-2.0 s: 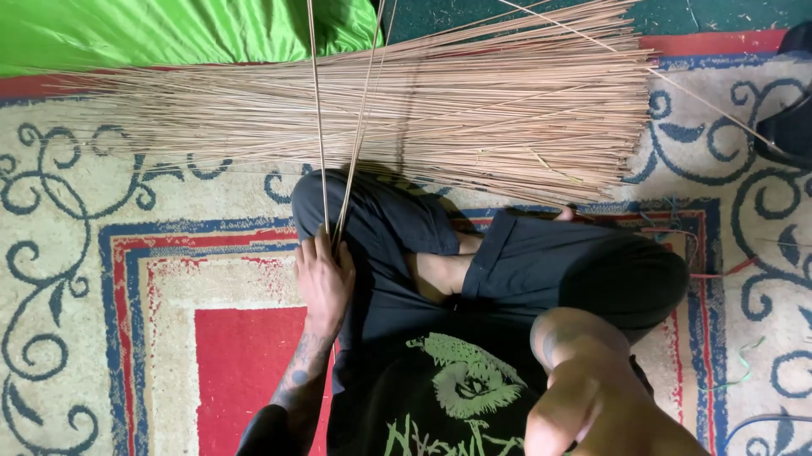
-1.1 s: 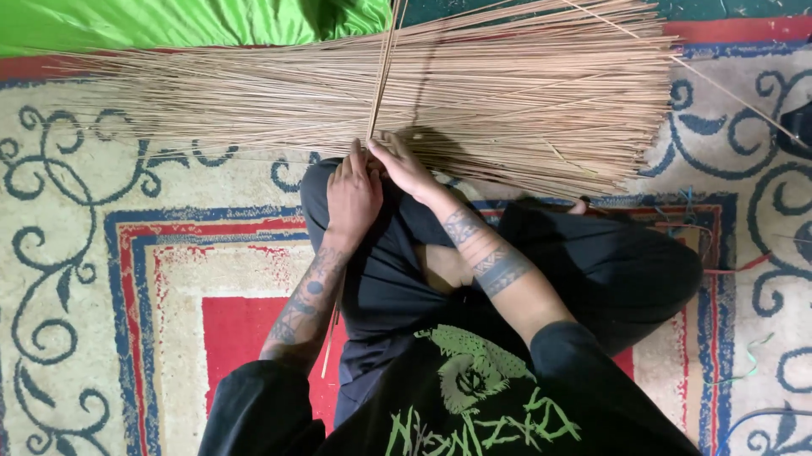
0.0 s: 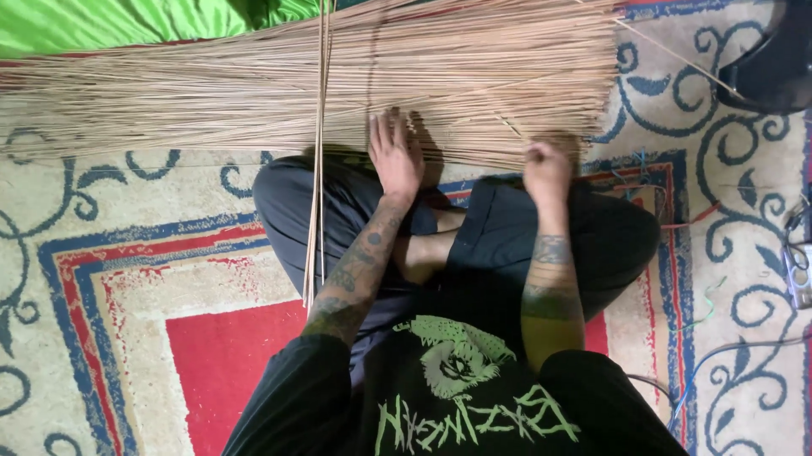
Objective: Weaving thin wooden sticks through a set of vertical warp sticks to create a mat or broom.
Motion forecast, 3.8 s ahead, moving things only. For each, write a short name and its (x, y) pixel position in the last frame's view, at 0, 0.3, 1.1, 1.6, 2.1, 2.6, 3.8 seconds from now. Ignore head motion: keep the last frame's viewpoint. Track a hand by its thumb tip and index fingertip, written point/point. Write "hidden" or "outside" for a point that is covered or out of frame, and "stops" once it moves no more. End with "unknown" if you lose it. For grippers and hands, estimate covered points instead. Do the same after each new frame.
thin wooden stick: hidden (626, 106) (543, 0) (681, 127) (566, 276) (575, 205) (459, 160)
left hand: (415, 143)/(401, 117) (420, 148)/(403, 119) (460, 181)/(465, 177) (417, 144)/(420, 144) (418, 144)/(429, 150) (425, 144)/(428, 138) (426, 160)/(425, 150)
right hand: (532, 151)/(524, 149) (618, 118)/(616, 113) (470, 143)/(471, 133) (533, 143)/(527, 137) (436, 176)/(427, 171) (479, 158)/(465, 153) (546, 162)/(531, 154)

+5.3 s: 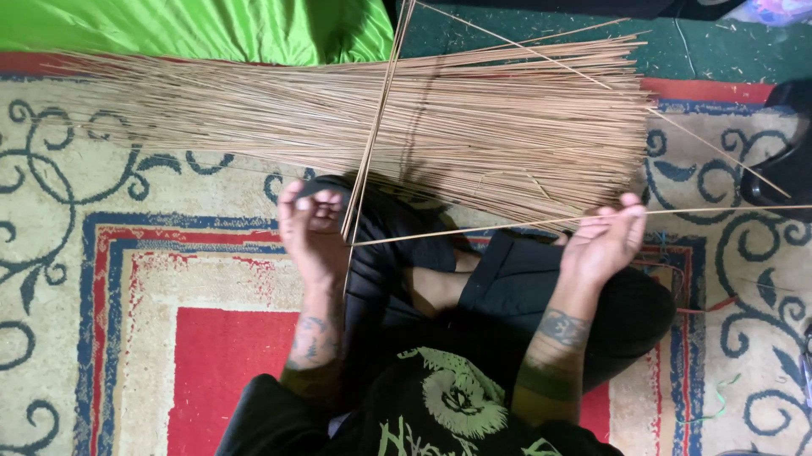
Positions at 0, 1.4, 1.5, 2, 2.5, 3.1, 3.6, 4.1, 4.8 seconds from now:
thin wooden stick: (596, 219) (435, 115) (403, 142) hidden hidden hidden hidden hidden hidden
thin wooden stick: hidden hidden hidden hidden hidden (428, 204) (422, 178) (439, 137) (776, 195)
thin wooden stick: (628, 98) (628, 98) (628, 98) (628, 98) (628, 98) (628, 98) (628, 98) (628, 98) (805, 138)
left hand: (309, 203)/(302, 183) (420, 241)/(423, 221) (395, 222)/(393, 206) (366, 211)/(348, 192) (459, 266)/(457, 249) (461, 230)/(452, 224) (416, 175)/(427, 173) (405, 164)/(420, 165) (456, 187)/(459, 190)
right hand: (637, 210)/(630, 199) (445, 130)/(449, 99) (440, 149)/(439, 128) (488, 193)/(487, 189) (497, 184)/(497, 181) (492, 227)/(491, 228) (463, 241)/(447, 228) (467, 185)/(457, 176) (642, 226)/(657, 217)

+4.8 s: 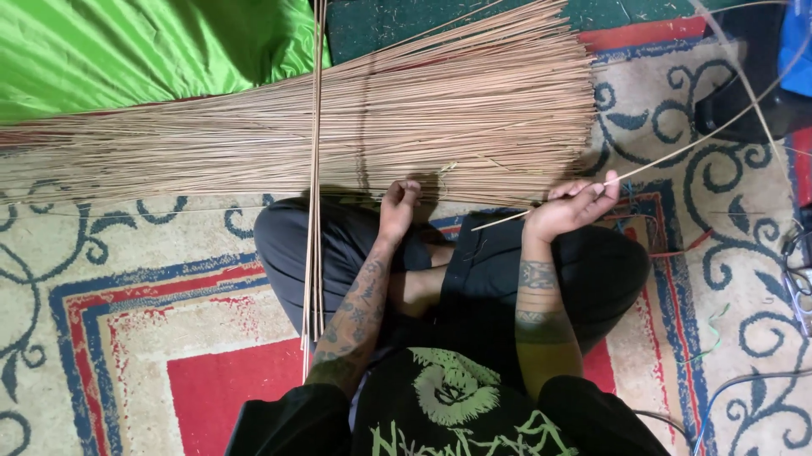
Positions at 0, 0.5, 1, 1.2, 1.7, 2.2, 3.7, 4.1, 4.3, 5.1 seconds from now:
thin wooden stick: (710, 134) (564, 124) (555, 158) (548, 176) (538, 124) stops
thin wooden stick: (736, 66) (633, 64) (633, 64) (571, 134) (608, 179) (583, 155) (393, 197) (388, 190) (336, 199) (286, 208)
left hand: (415, 181)/(419, 184) (447, 235)/(460, 244) (398, 263)/(407, 251) (386, 251)/(395, 243) (410, 197)/(407, 183) (418, 197)/(411, 180) (322, 191)/(321, 184) (286, 191)/(285, 186) (242, 206)/(240, 198) (206, 205)/(205, 198)
right hand: (599, 185)/(612, 173) (516, 168)/(522, 157) (581, 133)/(557, 144) (594, 132)/(580, 140) (581, 170)/(586, 164) (541, 156)/(550, 146) (483, 196)/(481, 190) (556, 181)/(553, 173) (542, 180)/(552, 169) (556, 196)/(607, 181)

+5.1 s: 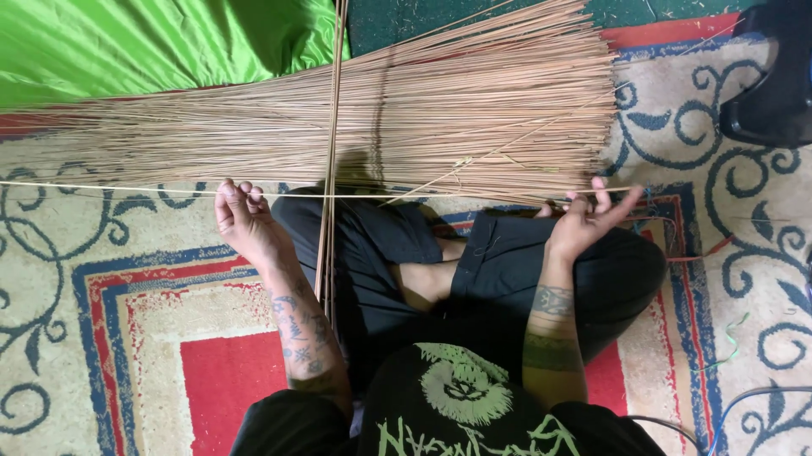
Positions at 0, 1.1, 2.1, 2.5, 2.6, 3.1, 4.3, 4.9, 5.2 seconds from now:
thin wooden stick: (304, 195) (668, 143) (580, 109) (593, 106) (594, 106) (615, 103) (363, 67) (402, 88) (348, 119)
left hand: (227, 190)/(226, 183) (462, 221)/(466, 219) (471, 272)/(485, 279) (467, 274)/(463, 279) (465, 270)/(464, 280) (465, 274)/(469, 282) (434, 264)/(450, 262) (404, 227)/(408, 213) (367, 238)/(365, 224)
right hand: (572, 198)/(625, 184) (512, 192)/(493, 200) (504, 195)/(503, 182) (507, 194)/(507, 182) (506, 193)/(506, 181) (523, 190)/(514, 181) (416, 188)/(401, 164) (412, 186)/(411, 171) (447, 187)/(439, 187)

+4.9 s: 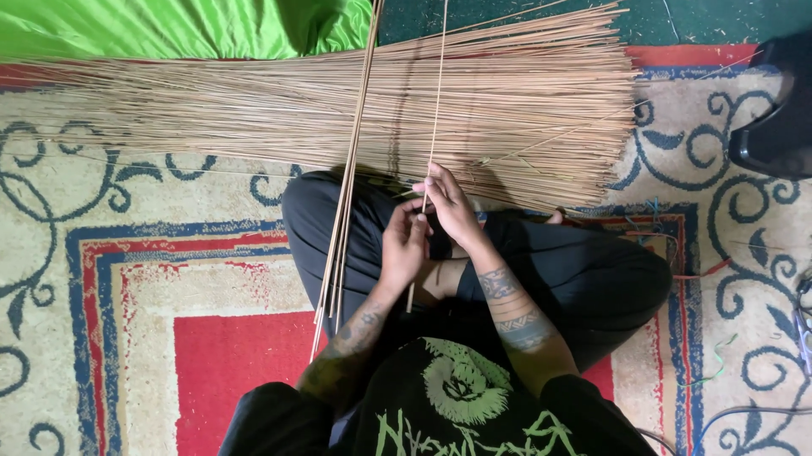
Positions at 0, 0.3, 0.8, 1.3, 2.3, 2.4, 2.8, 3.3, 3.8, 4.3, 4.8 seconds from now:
thin wooden stick: (568, 129) (568, 129) (568, 129) (559, 123) (665, 150) (665, 158) (640, 177) (653, 173) (646, 163) (502, 142) (321, 208)
thin wooden stick: (440, 76) (388, 100) (374, 97) stops
left hand: (419, 218)/(423, 205) (382, 225)/(381, 211) (382, 205)/(371, 187) (459, 175)/(456, 171) (447, 161)/(450, 162) (441, 158)/(447, 153) (436, 156)/(441, 152) (431, 153)/(433, 149) (426, 147)/(426, 140) (276, 124)/(273, 112) (457, 166)/(461, 157)
right hand: (430, 178)/(428, 163) (461, 183)/(452, 182) (462, 195)/(464, 188) (471, 179)/(470, 175) (528, 157)/(524, 151) (523, 160)/(520, 153) (546, 152)/(542, 146) (520, 161)/(515, 154) (535, 157)/(532, 151) (647, 156)/(644, 145) (502, 178)/(497, 171)

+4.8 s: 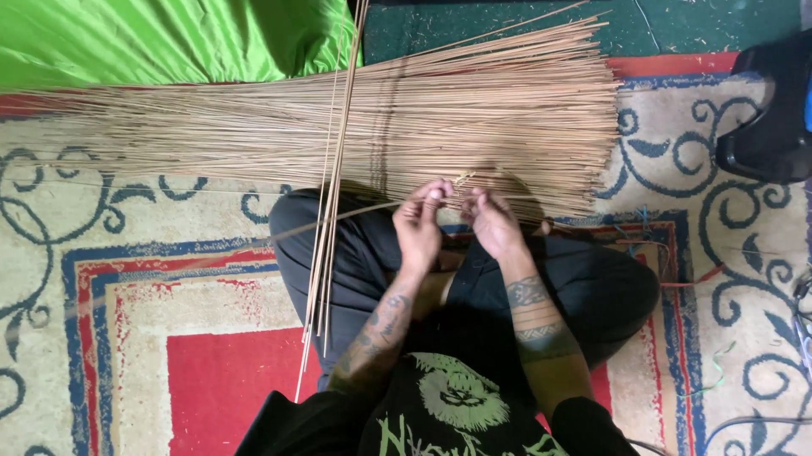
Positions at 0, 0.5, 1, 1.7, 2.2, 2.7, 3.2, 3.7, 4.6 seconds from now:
thin wooden stick: (304, 229) (171, 215) (124, 119) (588, 124) (564, 146) (553, 160) (455, 215) (433, 221) (255, 194)
left hand: (434, 186)/(438, 177) (367, 181)/(368, 174) (360, 169)/(356, 153) (477, 235)/(481, 223) (444, 217)/(448, 209) (417, 216)/(417, 208) (304, 220)/(302, 215) (276, 195)/(260, 177) (299, 183)/(299, 172)
right hand: (483, 196)/(478, 189) (528, 177)/(525, 176) (479, 192)/(463, 197) (516, 184)/(517, 171) (478, 194)/(478, 191) (503, 189)/(499, 182) (533, 187)/(518, 163) (540, 182)/(521, 178) (526, 186)/(535, 171)

